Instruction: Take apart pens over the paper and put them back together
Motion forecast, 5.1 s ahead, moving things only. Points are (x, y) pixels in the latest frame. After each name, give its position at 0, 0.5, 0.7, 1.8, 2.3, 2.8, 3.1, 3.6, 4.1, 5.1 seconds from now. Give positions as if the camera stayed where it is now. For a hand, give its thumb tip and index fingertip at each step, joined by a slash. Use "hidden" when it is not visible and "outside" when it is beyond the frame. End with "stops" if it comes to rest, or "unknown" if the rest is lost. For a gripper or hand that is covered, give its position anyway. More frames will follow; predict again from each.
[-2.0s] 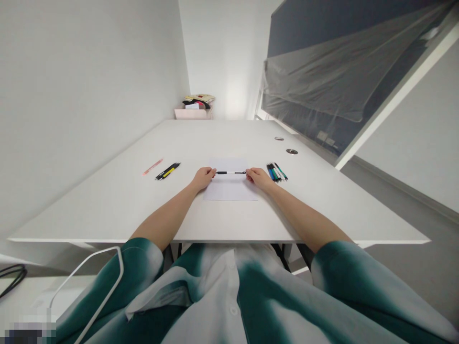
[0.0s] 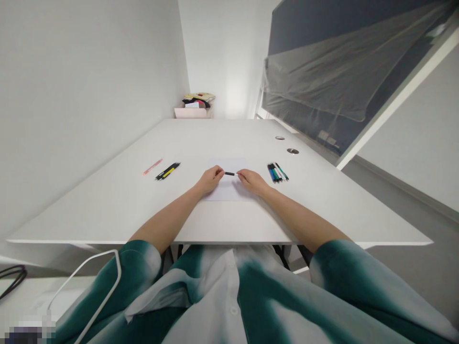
white pen with black grip: (237, 175) (237, 178) (238, 177) (238, 179) (239, 179) (239, 179) (239, 179) (240, 180) (239, 179) (252, 174)
right hand: (238, 176)/(235, 177) (236, 178)/(237, 183) (238, 176)/(238, 182) (237, 180)/(234, 177) (238, 181)/(235, 179) (237, 180)/(235, 178) (237, 180)/(235, 180) (237, 180)/(235, 180) (238, 180)/(235, 180) (252, 176)/(247, 173)

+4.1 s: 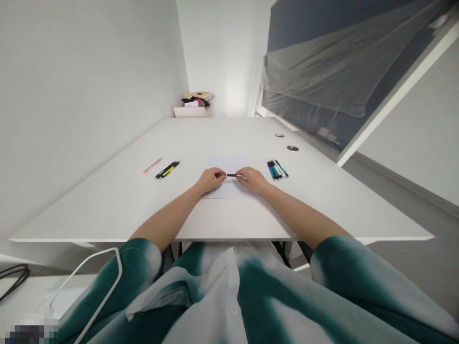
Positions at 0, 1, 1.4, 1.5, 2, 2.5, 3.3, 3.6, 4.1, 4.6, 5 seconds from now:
white pen with black grip: (239, 176) (252, 170) (243, 174) (243, 174) (254, 171) (239, 175) stops
thin ink refill: hidden (234, 167) (228, 173) (228, 173) (221, 171) (226, 176) (232, 182) (231, 183) (234, 181) stops
left hand: (224, 178)/(226, 176) (215, 173)/(216, 174) (227, 184)/(229, 185) (228, 184)/(229, 186) (219, 180)/(221, 182) (225, 185)/(228, 187) (228, 187)/(230, 188) (226, 184)/(228, 185) (221, 178)/(223, 178) (228, 182)/(228, 182) (219, 178)/(221, 178)
right hand: (237, 178)/(234, 177) (252, 173)/(246, 170) (244, 177)/(238, 174) (243, 177)/(237, 175) (253, 173)/(248, 171) (242, 176)/(236, 174) (236, 180)/(234, 180) (235, 182)/(233, 183) (242, 182)/(241, 183) (241, 178)/(240, 179) (242, 175)/(242, 176)

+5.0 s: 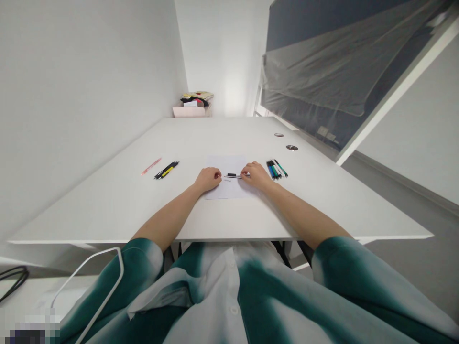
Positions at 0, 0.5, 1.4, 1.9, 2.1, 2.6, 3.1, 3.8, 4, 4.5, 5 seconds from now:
left hand: (218, 178)/(221, 178) (217, 179)/(220, 176) (203, 171)/(206, 169) (203, 172)/(204, 170) (203, 172)/(203, 169) (203, 173)/(203, 169) (203, 173)/(203, 169) (203, 172)/(204, 170) (207, 170)/(207, 168) (223, 182)/(226, 182) (223, 182)/(224, 184)
right hand: (242, 175)/(241, 176) (244, 173)/(242, 175) (250, 170)/(247, 170) (249, 172)/(247, 172) (249, 172)/(247, 172) (249, 172)/(248, 172) (249, 172)/(248, 172) (250, 170)/(248, 169) (247, 171)/(245, 170) (236, 179)/(233, 179) (237, 179)/(235, 179)

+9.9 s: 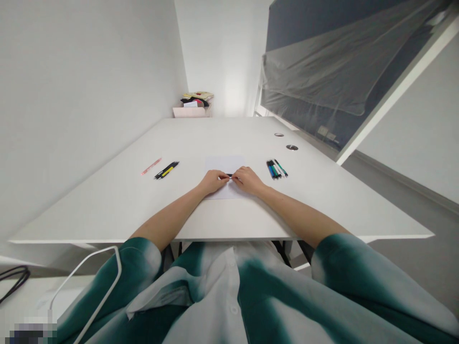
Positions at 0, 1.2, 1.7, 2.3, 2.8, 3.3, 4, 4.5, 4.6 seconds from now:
white pen with black grip: (232, 175) (236, 176) (245, 174) (241, 175) (237, 176) stops
thin ink refill: (229, 178) (220, 177) (220, 175) (222, 175) hidden hidden hidden hidden hidden
left hand: (228, 180)/(231, 180) (214, 177)/(216, 179) (211, 177)/(214, 177) (213, 177)/(216, 178) (221, 177)/(221, 177) (225, 173)/(222, 175) (222, 177)/(222, 175) stops
right hand: (234, 179)/(231, 181) (237, 176)/(235, 176) (246, 174)/(242, 175) (243, 175)/(239, 175) (238, 178)/(234, 177) stops

